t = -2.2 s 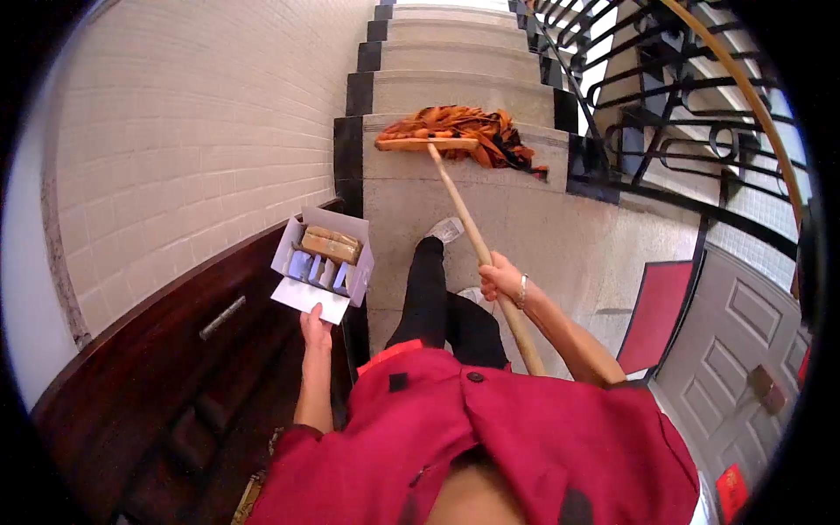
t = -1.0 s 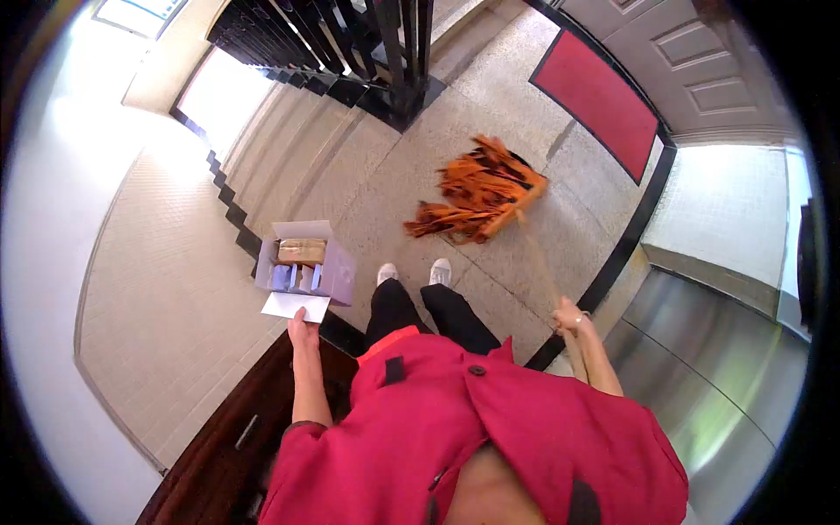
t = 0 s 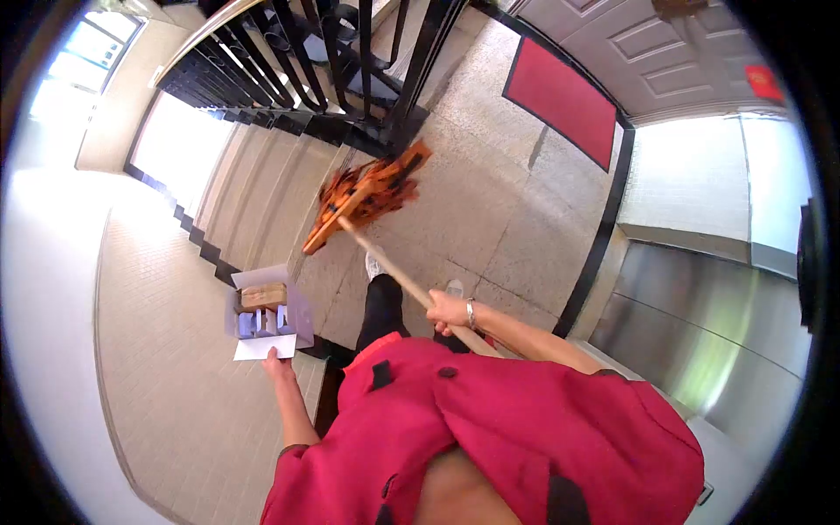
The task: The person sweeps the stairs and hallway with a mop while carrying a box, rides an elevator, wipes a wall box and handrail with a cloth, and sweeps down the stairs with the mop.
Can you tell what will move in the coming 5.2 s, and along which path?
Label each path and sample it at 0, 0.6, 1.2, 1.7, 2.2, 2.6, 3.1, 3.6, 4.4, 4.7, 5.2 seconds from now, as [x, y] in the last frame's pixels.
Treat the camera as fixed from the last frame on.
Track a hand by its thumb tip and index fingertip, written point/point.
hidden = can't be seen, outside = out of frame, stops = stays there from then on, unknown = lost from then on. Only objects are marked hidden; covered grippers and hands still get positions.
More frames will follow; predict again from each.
orange rag mop with wooden handle: [357, 205] [354, 219] [345, 220] [355, 202] stops
open lavender carton: [268, 312] [265, 312] [263, 312] [350, 275] [520, 160] [548, 86] [587, 24] outside outside outside outside
right hand: [428, 317]/[430, 307] [468, 202]/[468, 200] [438, 36]/[437, 37] unknown

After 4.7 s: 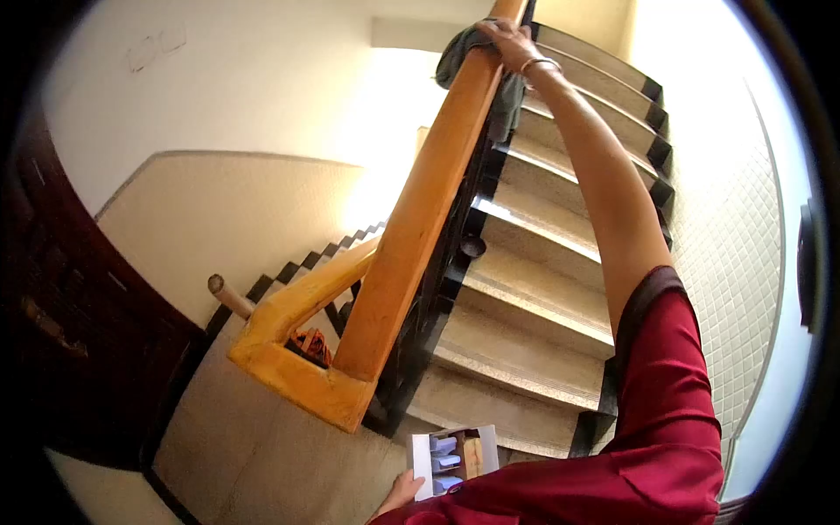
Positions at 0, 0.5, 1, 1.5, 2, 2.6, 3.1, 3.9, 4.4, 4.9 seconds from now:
open lavender carton: [453, 462] [439, 443] [456, 455] [486, 366] [545, 250] hidden hidden hidden hidden hidden
gray-green cloth: [478, 60] [320, 349] [284, 330] [594, 389] [645, 393] [759, 351] [790, 278] hidden hidden hidden
left hand: [420, 478]/[420, 473] [416, 459]/[417, 456] [422, 453]/[422, 447] [464, 374]/[466, 369] [531, 248]/[537, 246] [661, 191]/[661, 190] unknown
right hand: [509, 47]/[478, 22] [352, 390]/[329, 382] [266, 395]/[262, 387] [620, 387]/[623, 360] [676, 382]/[681, 369] [782, 345]/[788, 342] unknown

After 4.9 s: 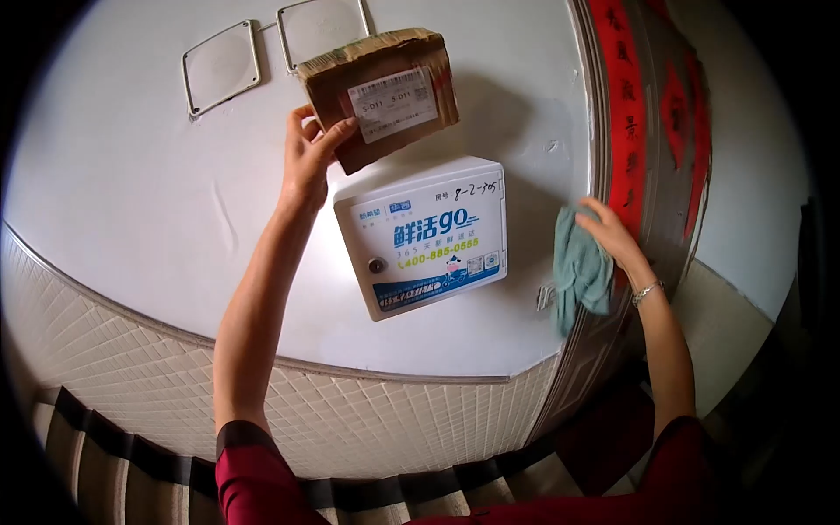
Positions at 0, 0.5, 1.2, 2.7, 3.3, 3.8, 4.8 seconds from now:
gray-green cloth: [580, 268] [519, 344] [302, 273] [511, 219] [573, 176] [353, 18] hidden
brown cardboard parcel with label: [381, 100] [395, 126] [376, 128] [364, 121] [395, 125] stops
left hand: [352, 120]/[326, 108] [363, 139]/[344, 133] [236, 329]/[240, 326] [323, 126]/[313, 117] [284, 215]/[262, 191] [257, 273]/[254, 258] [266, 309]/[267, 297]
right hand: [575, 216]/[572, 206] [523, 289]/[527, 257] [301, 235]/[307, 231] [514, 154]/[504, 151] [603, 143]/[617, 116] [355, 8]/[325, 25] [739, 214]/[759, 158]

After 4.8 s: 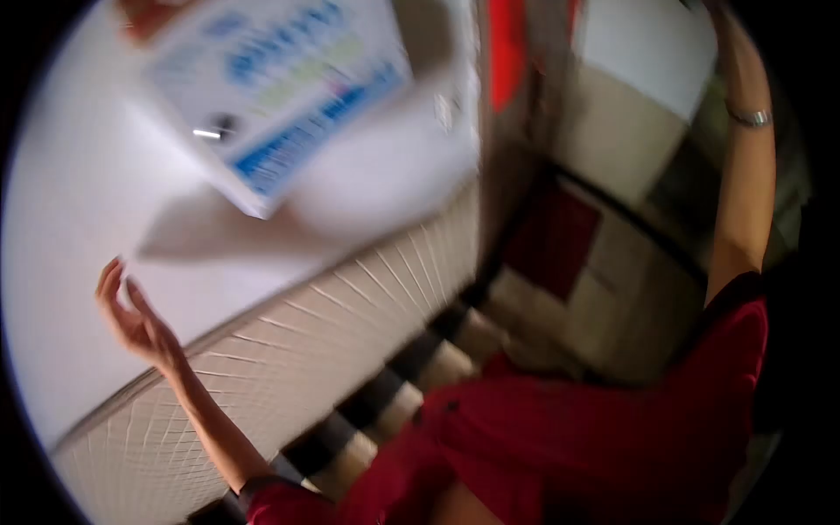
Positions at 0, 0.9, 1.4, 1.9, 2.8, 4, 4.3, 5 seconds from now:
gray-green cloth: hidden [597, 402] [635, 330] [634, 338] [697, 282] hidden [793, 202] [757, 256]
left hand: [146, 288]/[138, 270] [486, 201]/[479, 187] [693, 160]/[689, 128] [697, 145]/[704, 132] [744, 135]/[751, 134] [771, 162]/[770, 167] [762, 159]/[762, 163] [782, 213]/[781, 218]

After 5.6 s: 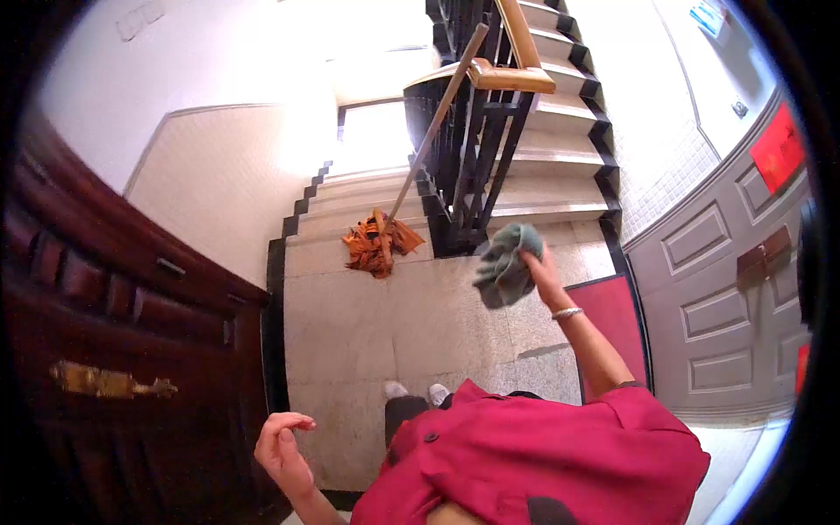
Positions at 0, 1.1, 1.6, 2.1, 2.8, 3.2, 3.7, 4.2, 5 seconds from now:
orange rag mop with wooden handle: [383, 239] [383, 239] [365, 126] [345, 134] [349, 114] [330, 142] [346, 202] [260, 221] [226, 446]
gray-green cloth: [507, 265] [467, 164] [500, 67] [454, 92] [435, 89] stops
left hand: [285, 424]/[300, 423] [401, 115]/[403, 104] [409, 114]/[405, 116] [292, 125]/[288, 130] [346, 103]/[343, 108] [405, 148]/[403, 145] [434, 225]/[434, 225] [350, 227]/[350, 225] [283, 418]/[283, 423]
right hand: [521, 254]/[524, 234] [490, 143]/[491, 127] [491, 69]/[496, 57] [456, 76]/[471, 63] [428, 28]/[428, 26] [443, 25]/[446, 22] [602, 202]/[609, 202] [448, 159]/[448, 159] [227, 320]/[224, 326]

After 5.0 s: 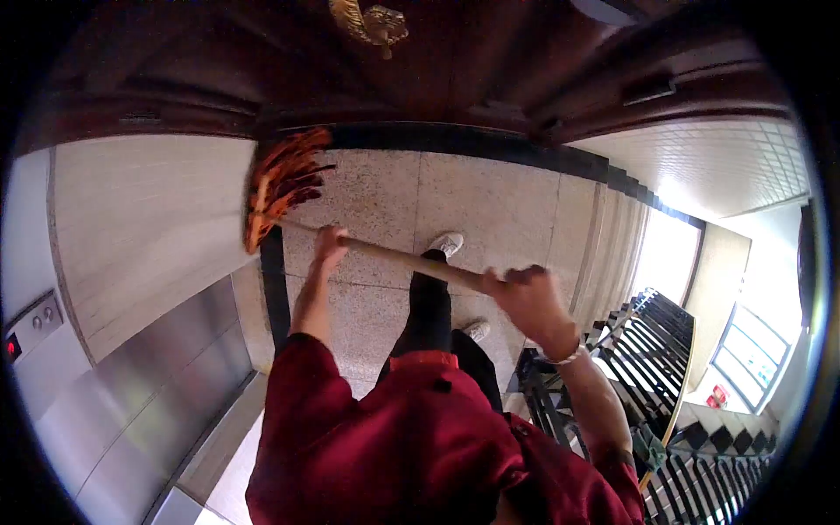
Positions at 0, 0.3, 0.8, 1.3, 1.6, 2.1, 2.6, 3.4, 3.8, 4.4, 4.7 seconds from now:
orange rag mop with wooden handle: [276, 197] [331, 263] [517, 348] [292, 336] [224, 386] [247, 451] [418, 480] [468, 508] outside [497, 485] [499, 481]
left hand: [351, 241]/[345, 242] [455, 308]/[448, 303] [568, 440]/[572, 435] [439, 413]/[436, 407] [316, 394]/[313, 394] [313, 420]/[309, 421] [499, 488]/[495, 486] [478, 481]/[470, 476] [487, 512]/[480, 507] [556, 495]/[549, 492] [572, 486]/[569, 485]
right hand: [511, 294]/[502, 280] [596, 431]/[595, 422] outside outside [374, 518]/[360, 509] [340, 510]/[333, 505] outside outside outside outside outside

